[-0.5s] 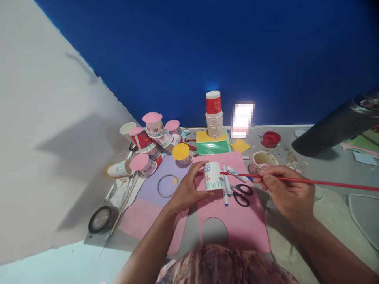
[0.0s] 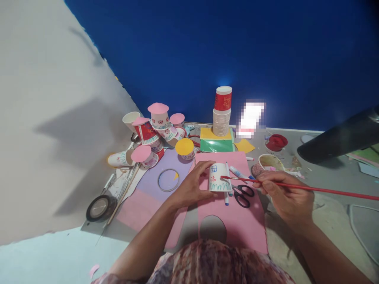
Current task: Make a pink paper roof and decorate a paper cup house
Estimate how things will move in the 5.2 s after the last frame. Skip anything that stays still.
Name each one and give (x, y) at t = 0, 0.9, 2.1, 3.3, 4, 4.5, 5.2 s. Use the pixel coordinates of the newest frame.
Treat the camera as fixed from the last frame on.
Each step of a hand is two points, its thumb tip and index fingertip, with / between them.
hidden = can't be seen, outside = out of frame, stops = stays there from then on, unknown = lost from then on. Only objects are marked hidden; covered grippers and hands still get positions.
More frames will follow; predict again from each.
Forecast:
long red paintbrush: (300, 187) (300, 184) (300, 184) (302, 183) (308, 183) (312, 183) (312, 184)
right hand: (261, 180)/(260, 183) (264, 178)/(261, 182) (264, 179)/(262, 183) (266, 177)/(265, 179) (273, 177)/(273, 179) (272, 176)/(270, 181) (272, 177)/(269, 181)

